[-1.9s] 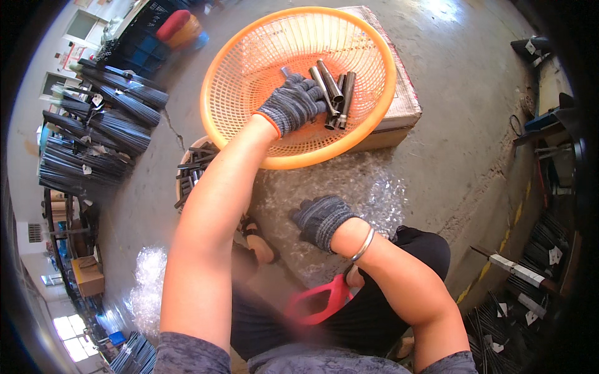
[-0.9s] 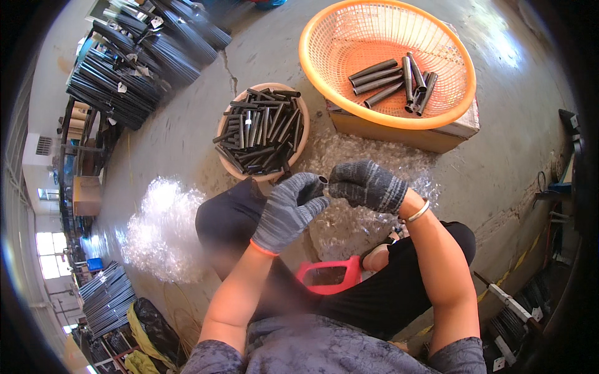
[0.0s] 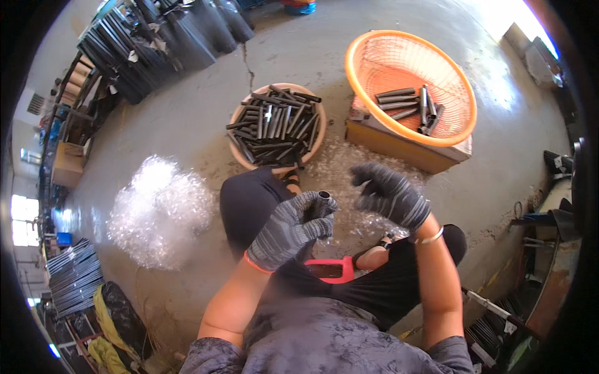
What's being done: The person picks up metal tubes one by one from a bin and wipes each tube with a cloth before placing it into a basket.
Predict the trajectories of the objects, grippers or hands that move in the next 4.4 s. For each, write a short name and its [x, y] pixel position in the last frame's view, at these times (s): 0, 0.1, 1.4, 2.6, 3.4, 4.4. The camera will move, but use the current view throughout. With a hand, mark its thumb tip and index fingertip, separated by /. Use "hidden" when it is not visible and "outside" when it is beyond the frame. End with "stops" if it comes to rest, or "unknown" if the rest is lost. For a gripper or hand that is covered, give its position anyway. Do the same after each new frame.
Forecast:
dark metal tube: [315, 213] [328, 212] [348, 224] [357, 233] [351, 230] [373, 231]
left hand: [332, 225]/[334, 204] [342, 226]/[343, 204] [347, 234]/[352, 208] [363, 249]/[366, 219] [357, 239]/[360, 216] [380, 245]/[383, 224]
right hand: [368, 198]/[365, 170] [360, 213]/[356, 179] [364, 226]/[365, 206] [380, 220]/[373, 213] [383, 224]/[388, 200] [416, 166]/[423, 151]

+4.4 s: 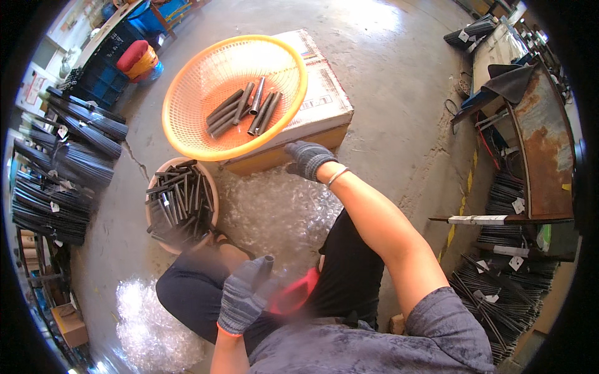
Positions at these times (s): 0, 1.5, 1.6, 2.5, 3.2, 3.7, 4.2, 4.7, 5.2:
dark metal tube: [261, 276] [245, 174] [245, 174] [236, 237] [238, 283] [242, 299] [236, 316] [230, 284] [249, 265]
orange plastic basket: [235, 97] [221, 107] stops
small metal blade: hidden hidden hidden hidden [250, 268] [250, 282] [304, 191] [334, 140] hidden
left hand: [277, 283]/[269, 263] [250, 177]/[240, 161] [251, 177]/[241, 162] [240, 241]/[246, 225] [252, 285]/[233, 272] [258, 300]/[242, 284] [251, 335]/[243, 304] [249, 290]/[246, 279] [260, 269]/[258, 253]
right hand: [290, 169]/[289, 149] [322, 124]/[319, 101] [323, 125]/[319, 103] [316, 153]/[315, 150] [257, 278]/[248, 270] [254, 282]/[247, 279] [260, 259]/[259, 255] [333, 145]/[335, 145] [310, 140]/[309, 138]

